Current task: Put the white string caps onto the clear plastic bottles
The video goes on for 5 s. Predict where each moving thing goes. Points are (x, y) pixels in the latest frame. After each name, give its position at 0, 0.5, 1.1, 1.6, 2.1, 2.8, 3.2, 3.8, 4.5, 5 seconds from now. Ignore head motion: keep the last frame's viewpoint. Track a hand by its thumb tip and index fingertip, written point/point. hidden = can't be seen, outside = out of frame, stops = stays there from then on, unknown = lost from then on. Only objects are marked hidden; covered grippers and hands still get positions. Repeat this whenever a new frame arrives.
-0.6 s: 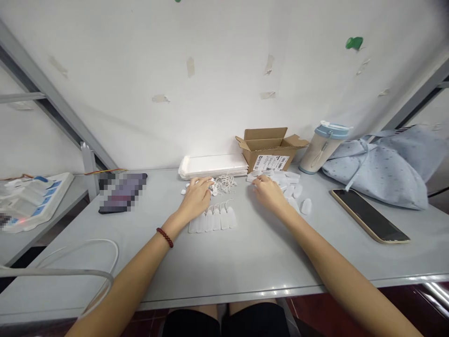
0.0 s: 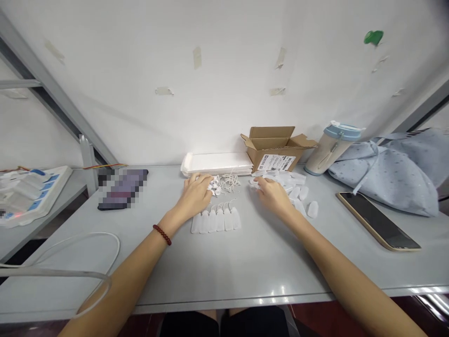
clear plastic bottle: (255, 184) (249, 197) (245, 195) (245, 196) (247, 198) (240, 201) (238, 201) (235, 198) (236, 198) (240, 206)
left hand: (207, 190)/(217, 181) (218, 203)/(232, 194) (220, 205)/(236, 196) (221, 204)/(234, 196) (222, 205)/(236, 194) (229, 200)/(232, 190) (238, 208)/(239, 192) (230, 202)/(238, 192) (233, 204)/(234, 186) (240, 211)/(245, 195)
right hand: (261, 189)/(255, 181) (239, 196)/(235, 188) (240, 197)/(233, 189) (240, 196)/(232, 188) (237, 198)/(235, 191) (239, 192)/(237, 189) (240, 192)/(233, 191) (236, 196)/(237, 189) (237, 194)/(236, 190) (240, 202)/(239, 201)

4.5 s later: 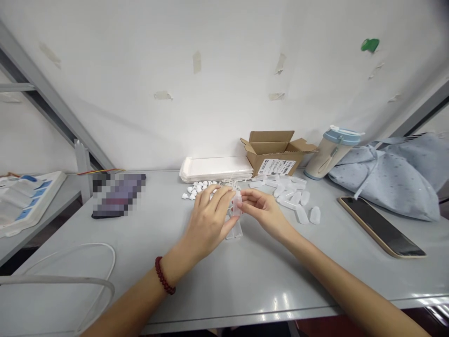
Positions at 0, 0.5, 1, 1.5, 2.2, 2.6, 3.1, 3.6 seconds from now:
clear plastic bottle: (237, 204) (242, 212) (244, 226) stops
white string cap: (237, 192) (241, 199) (243, 212) stops
left hand: (234, 211)/(236, 193) (242, 219)/(246, 201) (244, 231)/(250, 216) (243, 231)/(247, 219) (243, 234)/(244, 216) (244, 236)/(244, 214) (247, 236)/(245, 213) (213, 191)/(221, 191)
right hand: (238, 201)/(237, 196) (242, 209)/(240, 208) (250, 219)/(251, 227) (248, 219)/(251, 226) (248, 218)/(246, 220) (249, 223)/(253, 226) (248, 223)/(253, 227) (260, 192)/(258, 194)

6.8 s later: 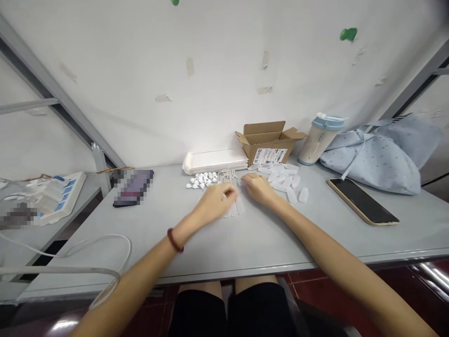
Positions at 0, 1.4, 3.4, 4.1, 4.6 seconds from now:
white string cap: hidden hidden hidden (217, 168) (224, 184)
left hand: (240, 203)/(248, 211) (217, 174)/(224, 169) (212, 175)/(220, 176) (218, 168)/(221, 171) (222, 183)/(222, 185)
right hand: (250, 184)/(242, 182) (236, 189)/(233, 185) (252, 180)/(243, 180) (247, 188)/(240, 183) (241, 186)/(243, 183)

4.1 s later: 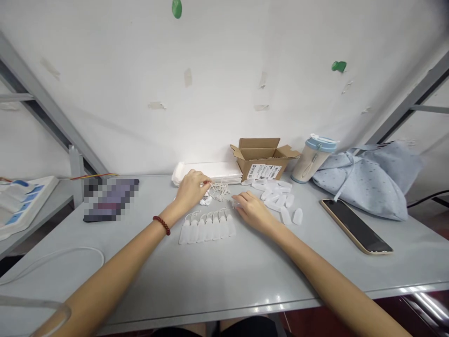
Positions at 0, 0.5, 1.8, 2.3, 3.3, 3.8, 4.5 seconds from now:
clear plastic bottle: (237, 203) (229, 205) (224, 222) (225, 218) (233, 225) (239, 229) (239, 227)
white string cap: (208, 183) (214, 204) (222, 213) (223, 208) (232, 210) (236, 216) (237, 212)
left hand: (209, 184)/(213, 186) (212, 203)/(212, 204) (226, 214)/(225, 218) (225, 212)/(226, 221) (235, 229)/(236, 215) (239, 236)/(240, 220) (239, 233)/(240, 220)
right hand: (239, 206)/(232, 200) (232, 207)/(235, 203) (222, 227)/(223, 218) (225, 220)/(220, 210) (232, 218)/(236, 226) (239, 222)/(243, 230) (240, 221)/(245, 230)

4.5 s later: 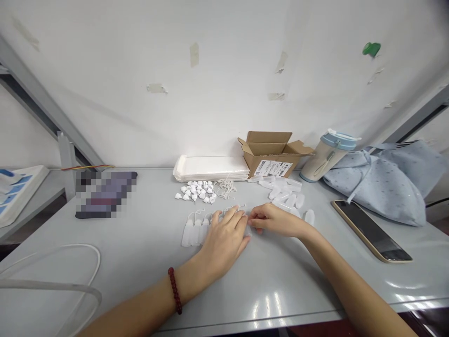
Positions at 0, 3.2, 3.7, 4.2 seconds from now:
left hand: (247, 234)/(248, 219) (223, 190)/(227, 195) unknown
right hand: (249, 222)/(254, 231) (262, 183)/(253, 177) (264, 184)/(255, 182) (260, 185)/(255, 178)

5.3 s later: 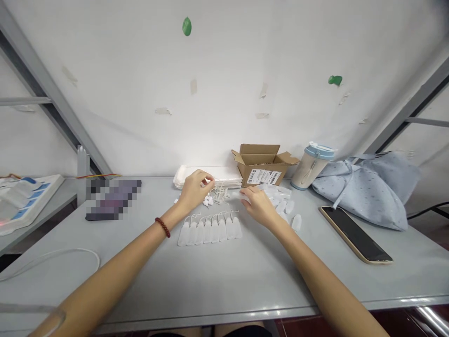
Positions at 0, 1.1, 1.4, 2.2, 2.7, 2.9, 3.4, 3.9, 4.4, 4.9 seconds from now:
clear plastic bottle: (245, 198) (223, 207) (222, 208) (221, 206) (223, 210) (224, 211) (225, 213) (227, 217) (234, 219) (251, 227)
white string cap: (210, 182) (209, 204) (210, 205) (219, 196) (221, 197) (223, 198) (224, 201) (227, 204) (231, 208) (244, 213)
left hand: (213, 182)/(214, 184) (214, 201)/(214, 203) (216, 201)/(216, 204) (219, 210)/(219, 207) (226, 219)/(225, 200) (225, 219)/(225, 201) (225, 220)/(229, 206) (227, 223)/(227, 207) (227, 224)/(227, 206) (222, 219)/(223, 202)
right hand: (244, 200)/(239, 194) (225, 211)/(219, 204) (224, 212)/(218, 204) (220, 210)/(218, 200) (224, 206)/(217, 202) (227, 203)/(218, 203) (227, 200)/(221, 207) (229, 203)/(228, 213) (232, 207)/(235, 216) (242, 219)/(248, 225)

